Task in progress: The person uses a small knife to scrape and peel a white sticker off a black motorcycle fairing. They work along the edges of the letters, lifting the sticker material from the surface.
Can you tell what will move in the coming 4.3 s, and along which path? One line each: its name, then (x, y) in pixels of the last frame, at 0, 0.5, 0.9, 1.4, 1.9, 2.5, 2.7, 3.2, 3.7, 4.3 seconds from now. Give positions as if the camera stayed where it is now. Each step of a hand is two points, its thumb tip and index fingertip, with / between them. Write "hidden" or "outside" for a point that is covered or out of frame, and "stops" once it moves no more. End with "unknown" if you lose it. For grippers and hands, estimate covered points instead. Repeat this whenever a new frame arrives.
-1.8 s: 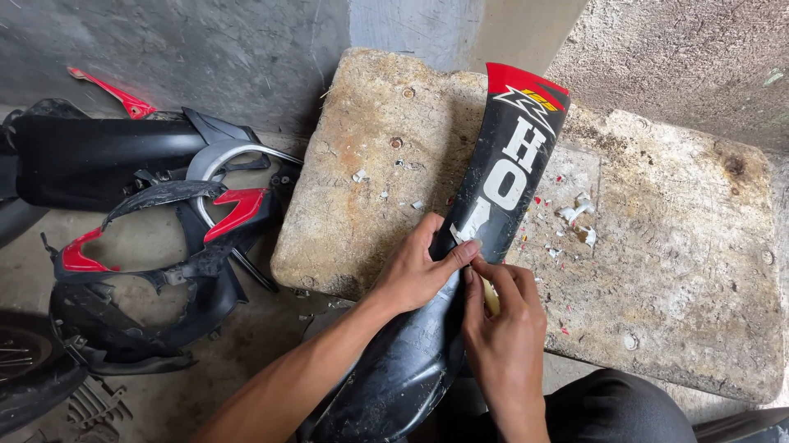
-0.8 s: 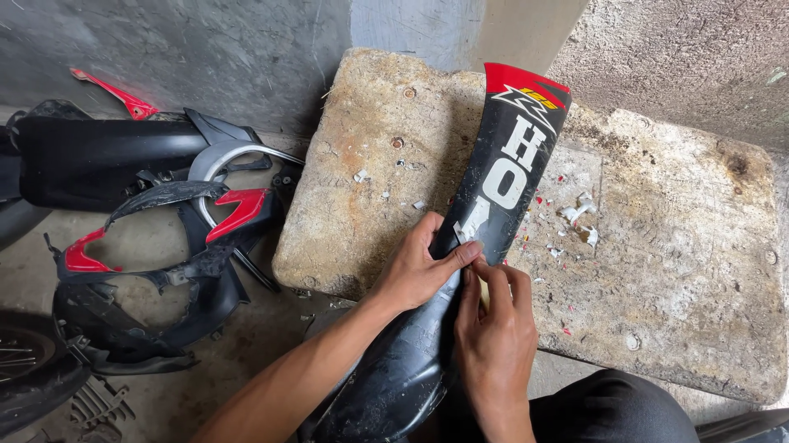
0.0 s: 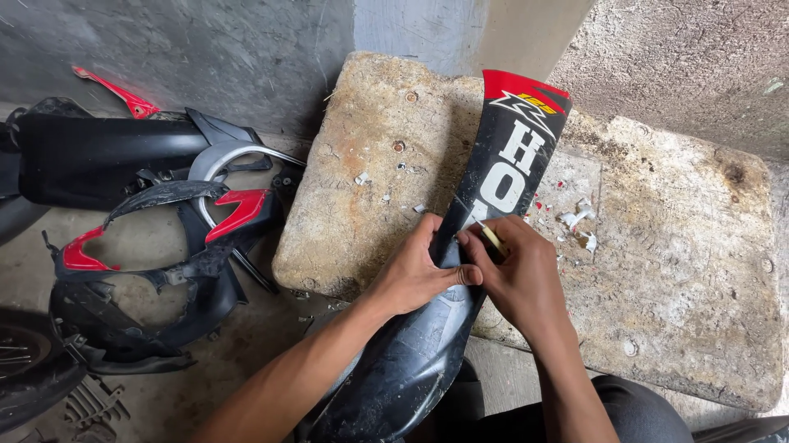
small knife with cream handle: (492, 239) (528, 241) (526, 229) (509, 266) (509, 267) (516, 259) (509, 277) (507, 273) (504, 272) (512, 270)
left hand: (485, 274)/(457, 242) (454, 231)/(454, 243) (446, 230)/(453, 238) (471, 255)/(452, 227) (473, 251)/(454, 229) (478, 270)/(455, 237) (479, 275)/(456, 238) (473, 261)/(455, 235) (477, 256)/(453, 243) (473, 261)/(449, 240)
right hand: (462, 239)/(468, 237) (503, 225)/(497, 236) (534, 226)/(513, 211) (488, 268)/(489, 257) (486, 267)/(488, 256) (496, 258)/(502, 245) (494, 277)/(494, 268) (488, 274)/(490, 266) (484, 272)/(487, 261) (491, 270)/(489, 261)

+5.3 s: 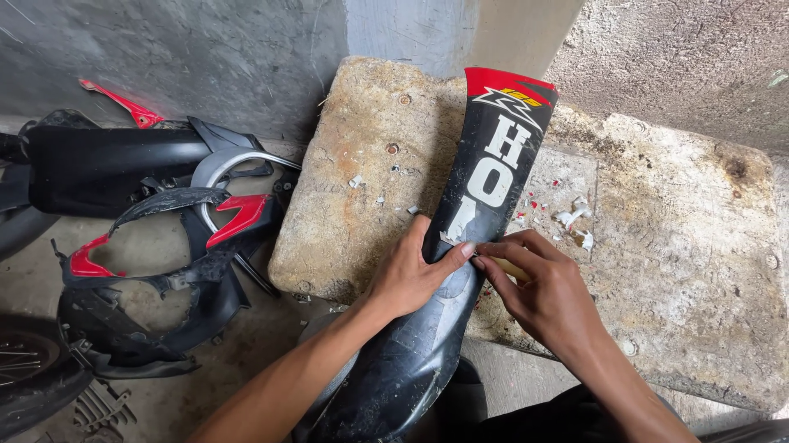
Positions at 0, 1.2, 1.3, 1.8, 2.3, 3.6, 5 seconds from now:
small knife with cream handle: (503, 265) (509, 255) (511, 259) (551, 243) (580, 271) stops
left hand: (473, 247)/(440, 252) (475, 251)/(441, 254) (479, 258)/(444, 253) (476, 268)/(445, 241) stops
right hand: (485, 262)/(481, 256) (493, 253)/(485, 248) (496, 251)/(489, 246) (523, 235)/(526, 215) (466, 235)/(465, 226) (461, 234)/(463, 229) (459, 229)/(476, 213)

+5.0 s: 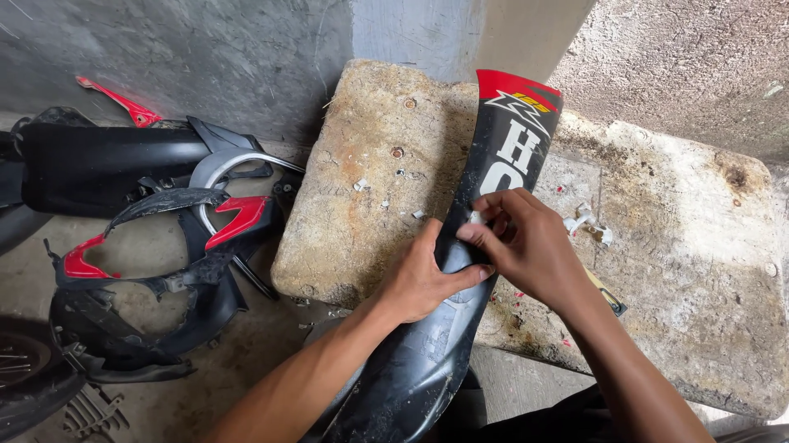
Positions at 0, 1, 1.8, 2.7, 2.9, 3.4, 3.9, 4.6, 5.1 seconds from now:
small knife with cream handle: (594, 282) (594, 282) (594, 282) (525, 250) (524, 259) (522, 255) (521, 257) (518, 254) (513, 258)
left hand: (482, 272)/(451, 250) (481, 270)/(451, 246) (480, 269)/(452, 238) (484, 262)/(445, 222) (483, 259)/(445, 224) (480, 248)/(440, 218) (480, 246)/(449, 236) (473, 237)/(449, 235) (470, 239)/(450, 232)
right hand: (462, 231)/(478, 215) (545, 239)/(544, 234) (560, 240)/(564, 228) (517, 261)/(513, 247) (503, 268)/(498, 257) (497, 264)/(493, 254) (500, 258)/(491, 251) (496, 253)/(490, 247) (492, 259)/(487, 250)

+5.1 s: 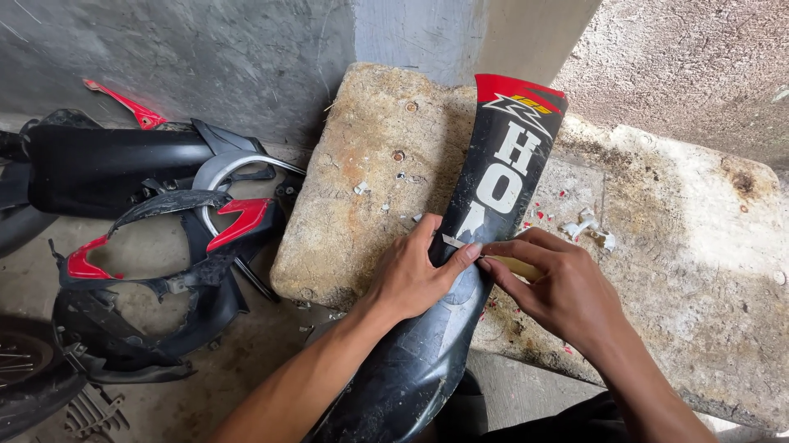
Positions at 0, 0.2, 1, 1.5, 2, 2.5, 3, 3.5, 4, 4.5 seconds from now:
small knife with cream handle: (514, 265) (513, 264) (512, 265) (508, 262) (506, 264) (562, 252) (559, 321) stops
left hand: (471, 243)/(452, 236) (470, 243)/(449, 237) (470, 243)/(450, 240) (472, 240)/(451, 243) (475, 239)/(449, 246) (479, 255)/(451, 242) (479, 262)/(456, 242) (479, 258)/(455, 237) (477, 263)/(451, 244) (485, 261)/(458, 243)
right hand: (493, 264)/(488, 255) (494, 263)/(488, 254) (489, 262)/(485, 254) (486, 257)/(483, 248) (487, 256)/(485, 245) (553, 248)/(568, 240) (470, 249)/(473, 236) (472, 231)/(481, 225) (471, 233)/(482, 211) (477, 224)/(478, 221)

